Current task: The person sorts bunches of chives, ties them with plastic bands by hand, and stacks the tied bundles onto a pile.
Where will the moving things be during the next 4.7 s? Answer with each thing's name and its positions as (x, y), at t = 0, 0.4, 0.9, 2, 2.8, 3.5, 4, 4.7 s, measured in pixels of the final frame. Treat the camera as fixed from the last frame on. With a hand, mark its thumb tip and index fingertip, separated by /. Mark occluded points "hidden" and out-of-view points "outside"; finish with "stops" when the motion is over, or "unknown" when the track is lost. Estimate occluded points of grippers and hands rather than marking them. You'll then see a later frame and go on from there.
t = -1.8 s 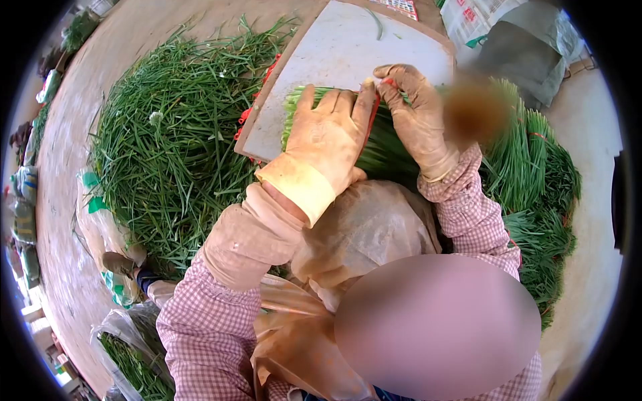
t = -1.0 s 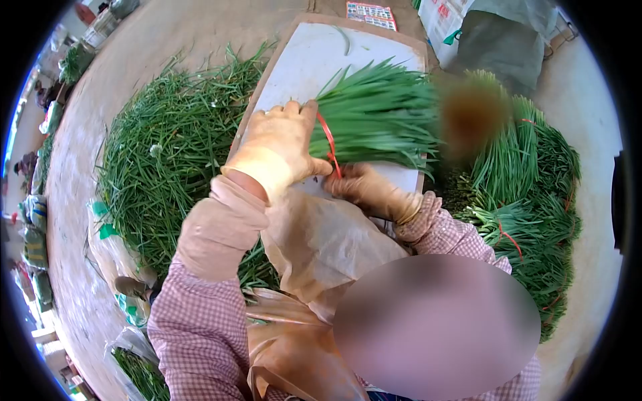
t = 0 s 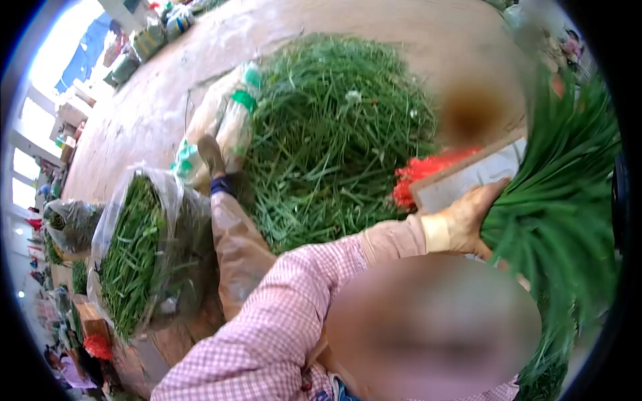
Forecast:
bunch of green chives: (537, 200) (521, 243) (506, 233) (490, 248) (486, 237) (344, 171) (267, 233) (238, 270)
red plastic band: (488, 242) (492, 241) (498, 239) (484, 213) (478, 230) (343, 143) (266, 226) (230, 274)
left hand: (504, 260)/(517, 174) (486, 253)/(517, 203) (471, 238)/(502, 199) (470, 242)/(491, 225) (440, 264)/(460, 253) (283, 206)/(301, 156) (190, 217)/(219, 185) (232, 283)/(244, 248)
right hand: (506, 251)/(509, 242) (478, 248)/(476, 252) (502, 255)/(491, 258) (504, 216)/(505, 215) (473, 259)/(497, 212) (375, 176)/(358, 148) (294, 231)/(282, 217) (234, 256)/(238, 248)

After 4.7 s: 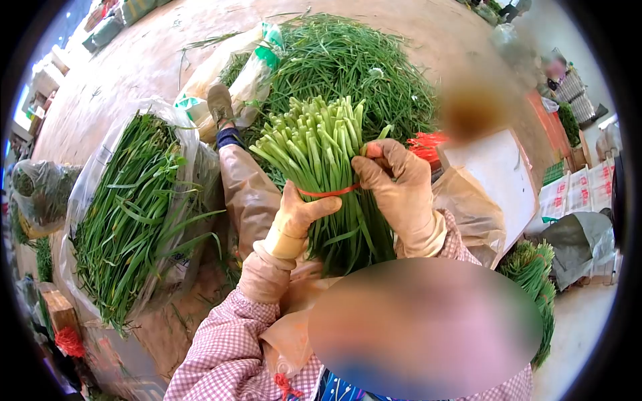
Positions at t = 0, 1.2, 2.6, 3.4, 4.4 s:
bunch of green chives: (336, 190) (346, 207) (370, 213) (392, 219) (470, 190)
red plastic band: (333, 192) (347, 206) (370, 242) (371, 251) (487, 148)
left hand: (337, 202)/(338, 170) (354, 217)/(339, 187) (387, 256)/(368, 204) (394, 262)/(375, 194) (473, 214)/(460, 130)
right hand: (356, 165)/(360, 158) (394, 151)/(397, 146) (409, 188)/(411, 188) (437, 157)/(431, 166) (439, 276)/(489, 181)

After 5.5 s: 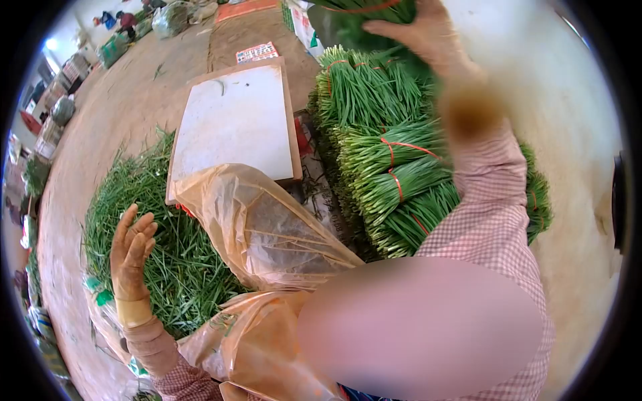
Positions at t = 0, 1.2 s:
single loose chive leaf: (222, 86) (149, 168)
left hand: (140, 235)/(132, 208) (197, 303)/(188, 292)
right hand: (371, 24)/outside (158, 169)/(162, 164)

